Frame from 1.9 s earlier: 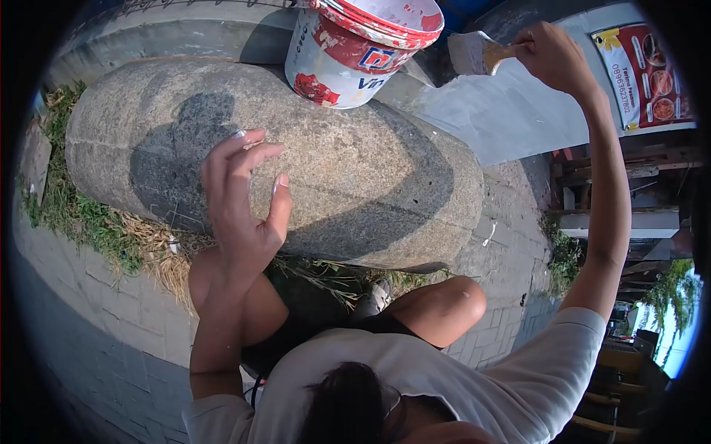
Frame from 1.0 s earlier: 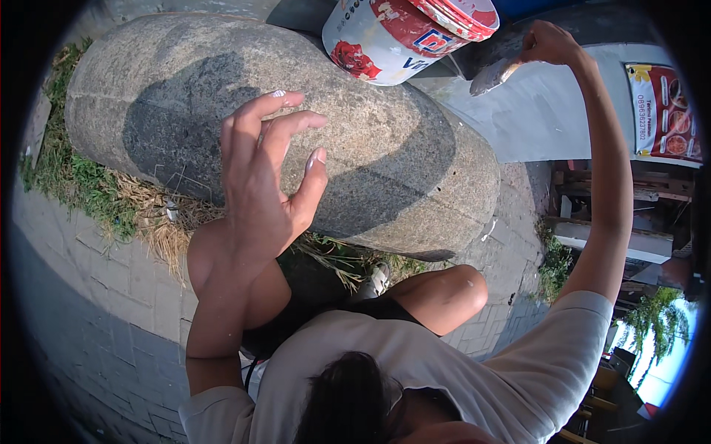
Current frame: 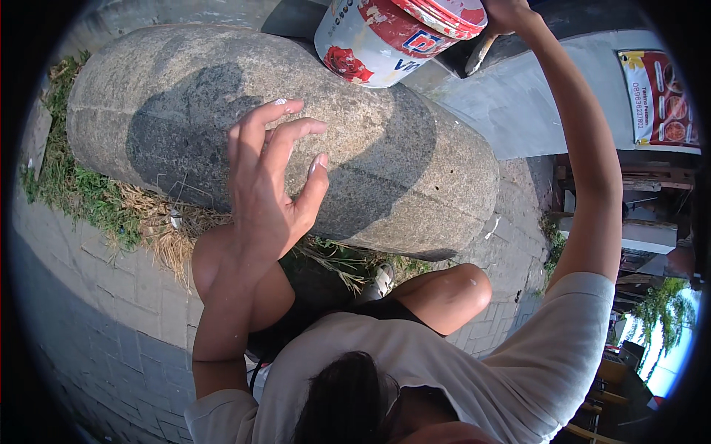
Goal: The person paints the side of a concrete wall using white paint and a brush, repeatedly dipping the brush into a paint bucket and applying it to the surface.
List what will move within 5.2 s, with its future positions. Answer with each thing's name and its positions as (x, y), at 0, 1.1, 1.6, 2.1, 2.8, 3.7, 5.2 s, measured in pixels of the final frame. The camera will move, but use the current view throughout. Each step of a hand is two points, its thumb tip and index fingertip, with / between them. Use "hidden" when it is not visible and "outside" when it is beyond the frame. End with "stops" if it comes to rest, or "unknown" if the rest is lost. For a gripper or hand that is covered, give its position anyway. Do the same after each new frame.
red and white paint bucket: (391, 33) (391, 33) (409, 13) outside (162, 35) (118, 50) (179, 35)
wooden-handled paintbrush: (481, 50) (581, 72) (566, 102) (558, 104) (519, 80) (152, 17) outside
left hand: (315, 157)/(320, 124) outside outside unknown
right hand: (496, 39)/(502, 28) (608, 117)/(599, 99) (594, 143)/(588, 130) (595, 145)/(589, 131) (577, 108)/(565, 89) outside outside

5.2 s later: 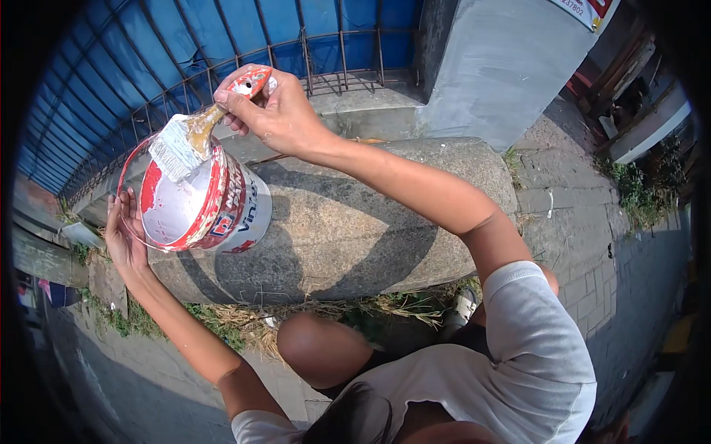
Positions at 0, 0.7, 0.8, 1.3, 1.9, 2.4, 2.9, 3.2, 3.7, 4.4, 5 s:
red and white paint bucket: (206, 202) (203, 191) (206, 191) (210, 184) (217, 186) stops
wooden-handled paintbrush: (203, 127) (207, 119) (213, 115) outside (429, 41) (417, 35) (424, 44) (414, 76) (428, 73) (424, 73) (423, 56)
left hand: (115, 199)/(116, 192) (131, 202)/(132, 194) (129, 201)/(129, 192) (130, 190)/(129, 184) stops
right hand: (221, 94)/(222, 96) (230, 79)/(230, 81) (243, 67)/(242, 75) outside (412, 7)/(436, 10) (371, 1)/outside (385, 5)/(399, 5) (390, 44)/(401, 40) (412, 41)/(425, 40) (402, 41)/(416, 39) (413, 23)/(430, 22)

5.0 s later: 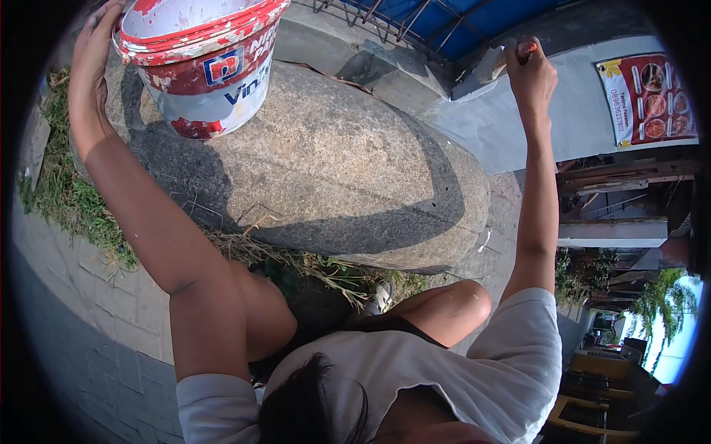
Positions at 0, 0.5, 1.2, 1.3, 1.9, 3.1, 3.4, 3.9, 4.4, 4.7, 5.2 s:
wooden-handled paintbrush: (498, 67) (473, 94) (475, 89) (478, 88) (533, 54) (532, 45) (539, 22) (585, 31) (488, 104) (659, 81) (602, 74)
right hand: (514, 40)/(525, 50) (476, 66)/(487, 69) (480, 69)/(490, 75) (484, 69)/(494, 74) (540, 30)/(551, 43) (539, 11)/(552, 21) outside (591, 32)/(598, 36) (505, 114)/(503, 104) (665, 111)/(670, 102) (619, 94)/(623, 83)

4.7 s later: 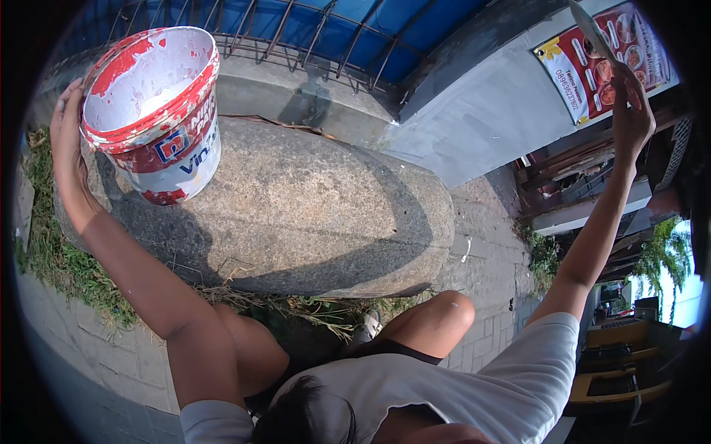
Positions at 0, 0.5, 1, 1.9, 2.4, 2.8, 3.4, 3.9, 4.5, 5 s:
wooden-handled paintbrush: (600, 44) (539, 59) (499, 86) (551, 57) hidden (516, 83) (527, 3) (430, 69) (412, 69) (416, 65)
right hand: (613, 74)/(616, 62) (560, 74)/(562, 60) (499, 118)/(502, 106) (553, 88)/(556, 75) unknown

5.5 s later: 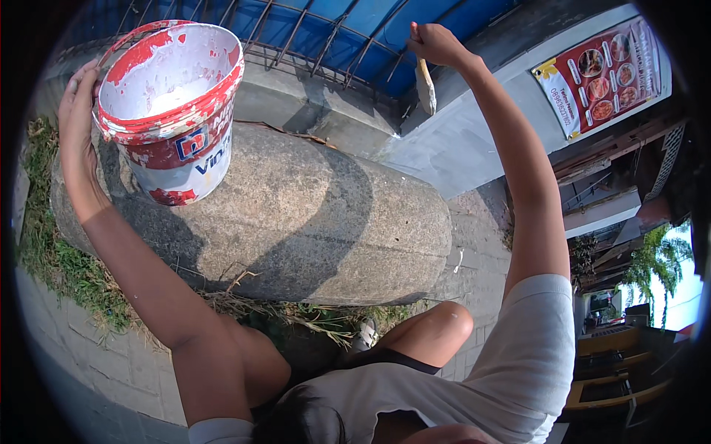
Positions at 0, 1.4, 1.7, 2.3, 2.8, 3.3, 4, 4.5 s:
red and white paint bucket: (172, 114) (164, 115) (170, 116) (166, 115) (165, 113) (206, 65) (179, 79) (93, 49)
wooden-handled paintbrush: (424, 78) hidden (453, 79) (405, 100) (353, 127) (412, 143) (528, 211) (606, 384)
right hand: (412, 39)/(427, 44) outside (402, 71)/(418, 70) outside (379, 128)/(378, 125) (455, 153)/(437, 156) (550, 259)/(530, 258) (605, 425)/(583, 419)

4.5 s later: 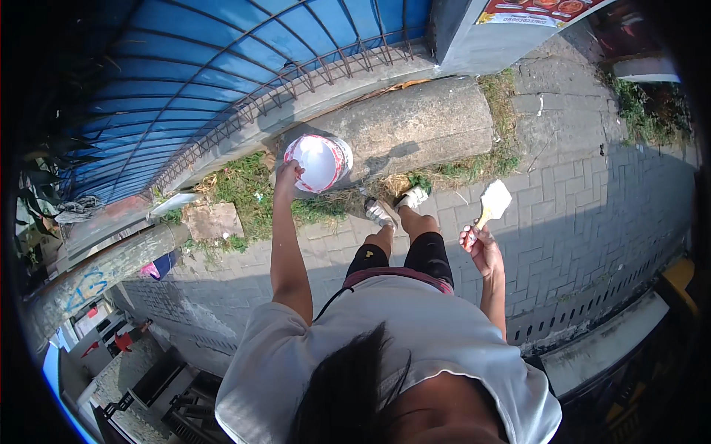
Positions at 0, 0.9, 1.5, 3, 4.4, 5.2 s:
red and white paint bucket: (318, 162) (269, 104) (381, 52) (394, 92) (399, 85) (395, 84)
wooden-handled paintbrush: (489, 211) (510, 182) (505, 69) (432, 26) outside outside
left hand: (297, 158)/(298, 162) (220, 92)/(225, 103) (367, 37)/(366, 42) (421, 94)/(416, 95) (418, 93)/(414, 92) (415, 92)/(413, 91)
right hand: (476, 225)/(475, 218) (494, 190)/(492, 186) (495, 90)/(482, 83) (434, 29)/(444, 25) (441, 6)/outside (435, 13)/outside

